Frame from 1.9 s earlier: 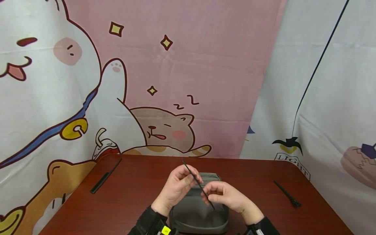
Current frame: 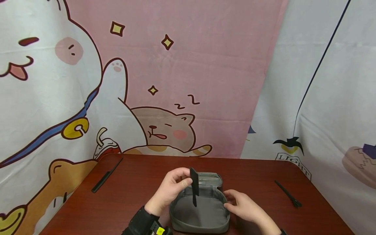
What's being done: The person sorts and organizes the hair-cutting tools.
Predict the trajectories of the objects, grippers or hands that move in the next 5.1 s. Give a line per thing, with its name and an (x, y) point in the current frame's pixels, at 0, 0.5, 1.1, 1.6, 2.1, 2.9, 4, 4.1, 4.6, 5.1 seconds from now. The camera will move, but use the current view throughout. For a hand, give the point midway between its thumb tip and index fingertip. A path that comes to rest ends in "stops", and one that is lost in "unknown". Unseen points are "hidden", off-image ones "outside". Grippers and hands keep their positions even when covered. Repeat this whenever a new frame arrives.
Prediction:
black wide comb with handle: (194, 186) (197, 189) (199, 200) (201, 205) (202, 208) (205, 211) (206, 214) stops
left hand: (196, 180) (201, 184) (206, 194) (209, 198) (210, 201) (208, 209) (207, 211) (207, 212) stops

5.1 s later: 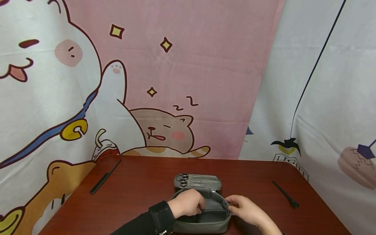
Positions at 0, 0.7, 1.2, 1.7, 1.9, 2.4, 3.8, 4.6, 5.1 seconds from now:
left hand: (204, 214) (198, 195) (185, 184) (168, 179) (159, 178) (137, 173) (108, 185) (101, 183) (102, 183)

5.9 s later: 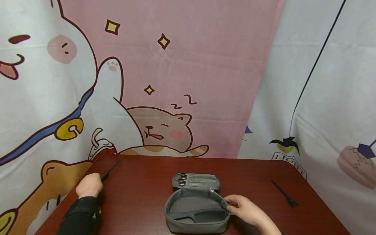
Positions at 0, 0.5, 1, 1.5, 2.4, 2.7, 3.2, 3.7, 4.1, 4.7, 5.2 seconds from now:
black rat-tail comb: (113, 172) (119, 169) (135, 164) (150, 160) (179, 166) (188, 170) (198, 178) (201, 182) stops
right hand: (226, 207) (226, 207) (225, 205) (225, 191) (219, 176) (214, 173) (204, 173) (204, 177) (204, 179) stops

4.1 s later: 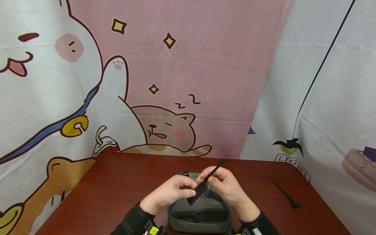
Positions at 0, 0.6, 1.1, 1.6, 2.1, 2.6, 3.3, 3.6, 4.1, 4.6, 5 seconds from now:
black rat-tail comb: (206, 181) (205, 181) (204, 181) (206, 182) (206, 184) (206, 187) (204, 191) (204, 194) (202, 199) (203, 203) (203, 204)
left hand: (200, 195) (201, 194) (200, 188) (192, 184) (182, 185) (179, 190) (176, 196) stops
right hand: (208, 178) (206, 178) (205, 178) (206, 179) (204, 181) (202, 184) (198, 191) (197, 193) (197, 199) (198, 202) (199, 203)

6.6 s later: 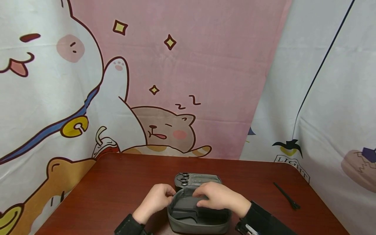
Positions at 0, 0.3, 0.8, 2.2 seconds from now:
right hand: (197, 203) (200, 199) (211, 192) (255, 187)

